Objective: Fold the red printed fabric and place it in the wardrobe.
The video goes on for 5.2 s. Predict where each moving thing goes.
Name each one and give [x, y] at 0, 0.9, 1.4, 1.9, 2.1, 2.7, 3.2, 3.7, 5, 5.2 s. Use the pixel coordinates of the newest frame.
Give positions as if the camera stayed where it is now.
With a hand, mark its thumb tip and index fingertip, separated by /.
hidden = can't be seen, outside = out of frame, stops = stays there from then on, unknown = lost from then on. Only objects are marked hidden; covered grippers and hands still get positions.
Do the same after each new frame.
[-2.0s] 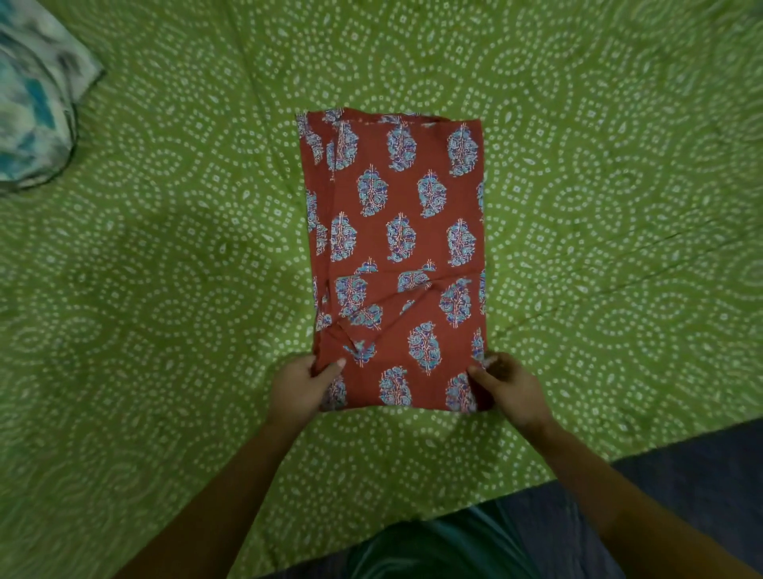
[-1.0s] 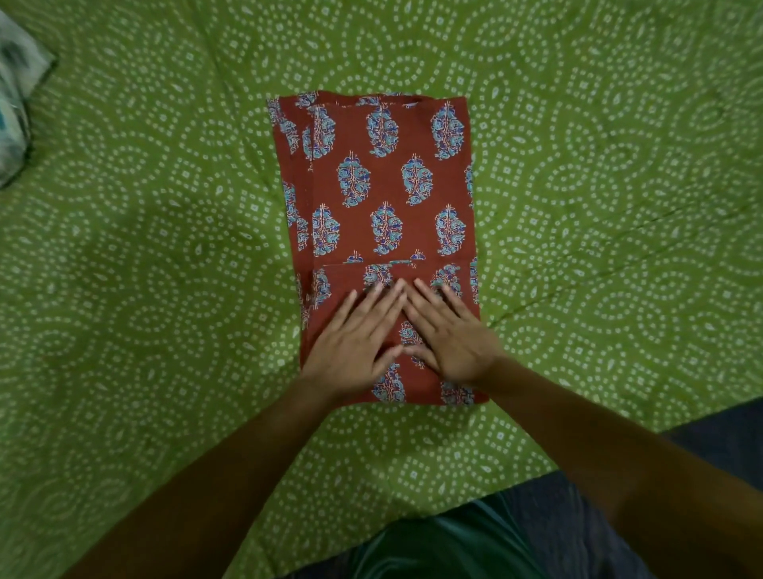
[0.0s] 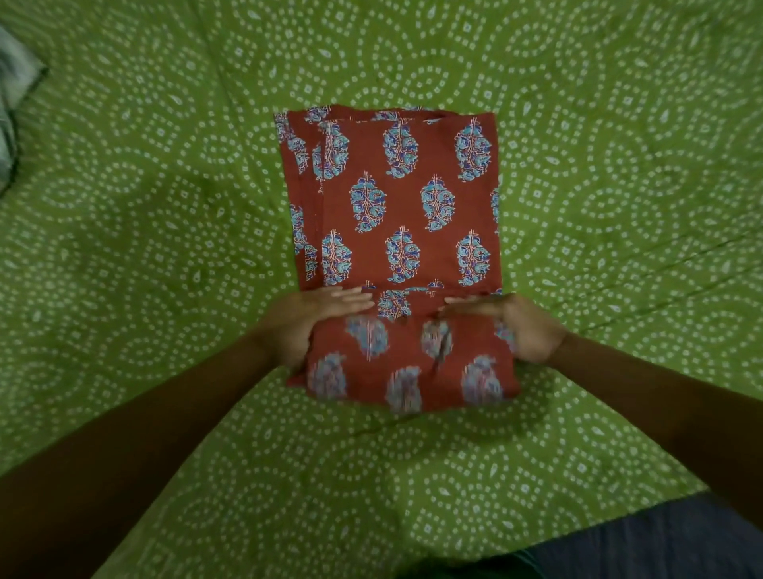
red printed fabric: [398, 263] [394, 199] [389, 202] [422, 177] [559, 190] hidden hidden hidden hidden hidden
left hand: [352, 325]/[358, 298] [388, 159]/[359, 112] [298, 198]/[285, 229] [334, 110]/[316, 136] unknown
right hand: [463, 359]/[437, 321] [414, 156]/[431, 110] [495, 199]/[499, 212] [560, 109]/[553, 109] unknown

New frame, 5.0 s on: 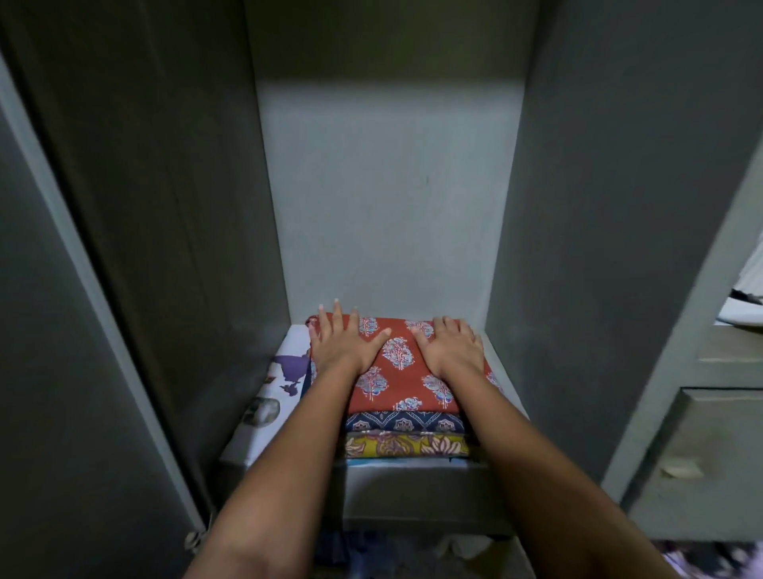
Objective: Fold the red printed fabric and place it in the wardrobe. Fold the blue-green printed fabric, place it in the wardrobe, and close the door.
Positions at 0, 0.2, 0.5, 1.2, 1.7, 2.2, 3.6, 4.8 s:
left hand: [388, 328]/[352, 306] [368, 318]/[330, 305] [340, 252]/[323, 257] outside/[577, 556] unknown
right hand: [416, 325]/[438, 315] [426, 326]/[457, 319] [450, 283]/[479, 293] outside unknown

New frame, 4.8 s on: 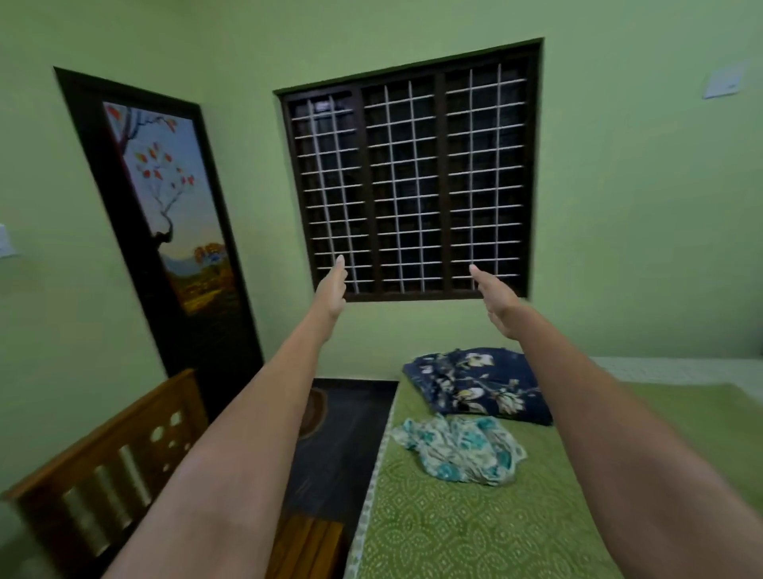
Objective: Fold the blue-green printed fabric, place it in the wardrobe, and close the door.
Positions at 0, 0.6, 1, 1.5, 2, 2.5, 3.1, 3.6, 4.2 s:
blue-green floral fabric: [463, 448] [463, 448] [463, 448] [459, 447] [456, 438] [460, 396] [455, 395] [492, 410] [498, 436]
left hand: [341, 260]/[341, 268] [406, 310]/[400, 320] [431, 418]/[427, 421] [432, 474]/[445, 455] [428, 465]/[440, 450] [442, 336]/[438, 339] [442, 320]/[447, 312] [423, 303]/[425, 304] [471, 344]/[464, 349]
right hand: [466, 266]/[476, 272] [487, 349]/[495, 358] [495, 439]/[499, 445] [485, 484]/[489, 471] [467, 460]/[477, 464] [456, 326]/[471, 330] [486, 321]/[494, 330] [538, 369]/[540, 374] [546, 381]/[551, 387]

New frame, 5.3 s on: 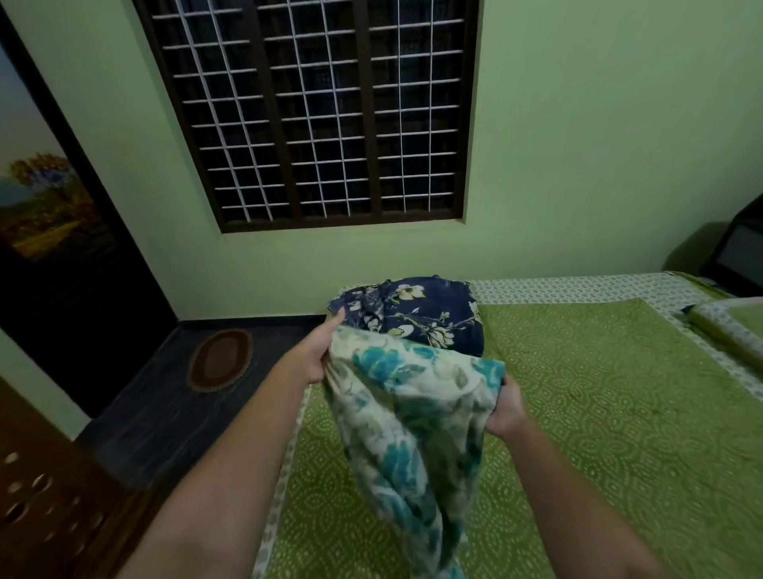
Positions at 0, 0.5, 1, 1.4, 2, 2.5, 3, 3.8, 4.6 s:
blue-green floral fabric: [411, 430] [413, 361] [401, 386] [404, 413] [416, 344] [429, 260] [448, 320] [408, 342] outside
left hand: [344, 316]/[366, 345] [288, 259]/[294, 269] [277, 296]/[275, 316] [292, 349]/[296, 352] [275, 217]/[273, 219] [233, 64]/[244, 72] [440, 122]/[450, 105] [368, 214]/[365, 218] [563, 385]/[555, 380]
right hand: [492, 362]/[457, 372] [502, 236]/[492, 244] [515, 280]/[515, 290] [511, 342]/[508, 340] [561, 214]/[574, 213] [617, 72]/[599, 87] [432, 116]/[440, 122] [500, 270]/[526, 273] outside

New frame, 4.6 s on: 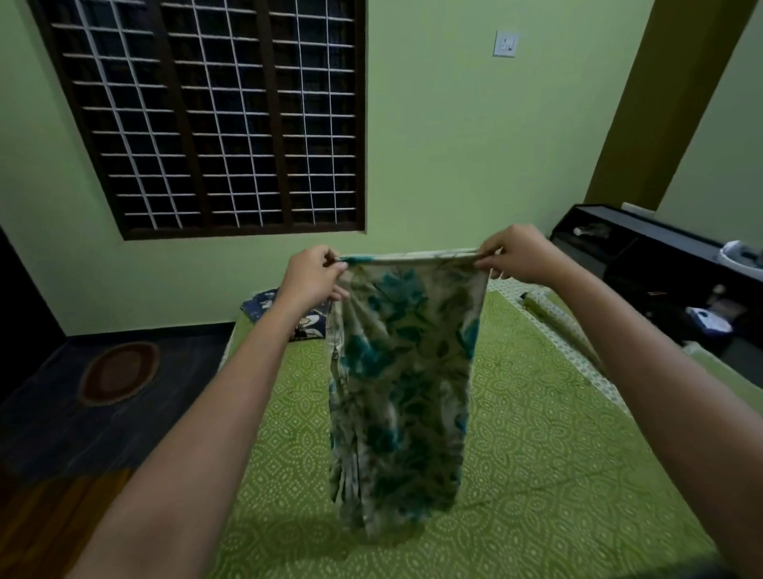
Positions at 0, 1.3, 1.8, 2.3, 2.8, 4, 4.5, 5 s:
blue-green floral fabric: [402, 384] [415, 356] [414, 420] [423, 474] [424, 463] [425, 466] [423, 463] [416, 456]
left hand: [343, 259]/[342, 259] [398, 392]/[402, 384] [404, 487]/[401, 498] [433, 477]/[435, 482] [406, 389]/[397, 377] [369, 416]/[366, 420] [324, 447]/[324, 457] [327, 450]/[329, 464]
right hand: [480, 256]/[476, 253] [468, 386]/[464, 385] [461, 499]/[454, 494] [447, 469]/[444, 475] [431, 385]/[435, 375] [413, 434]/[416, 432] [373, 443]/[380, 439] [333, 483]/[333, 476]

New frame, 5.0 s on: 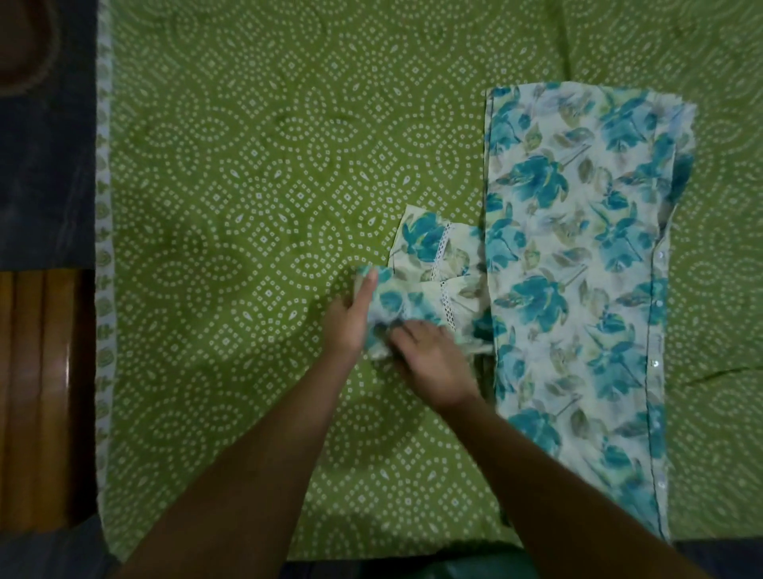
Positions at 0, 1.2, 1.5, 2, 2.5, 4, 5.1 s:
blue-green floral fabric: [572, 310] [575, 308] [573, 308] [572, 308] [576, 308] [559, 269] [563, 281]
left hand: [376, 284]/[381, 307] [405, 242]/[395, 250] [344, 322]/[340, 331] [337, 321]/[339, 343] [329, 332]/[332, 339] [525, 354]/[517, 349] [533, 311]/[511, 328]
right hand: [391, 352]/[391, 339] [528, 269]/[513, 264] [475, 286]/[459, 307] [377, 361]/[369, 336] [498, 267]/[503, 255] [645, 372]/[631, 371] [652, 337]/[647, 336]

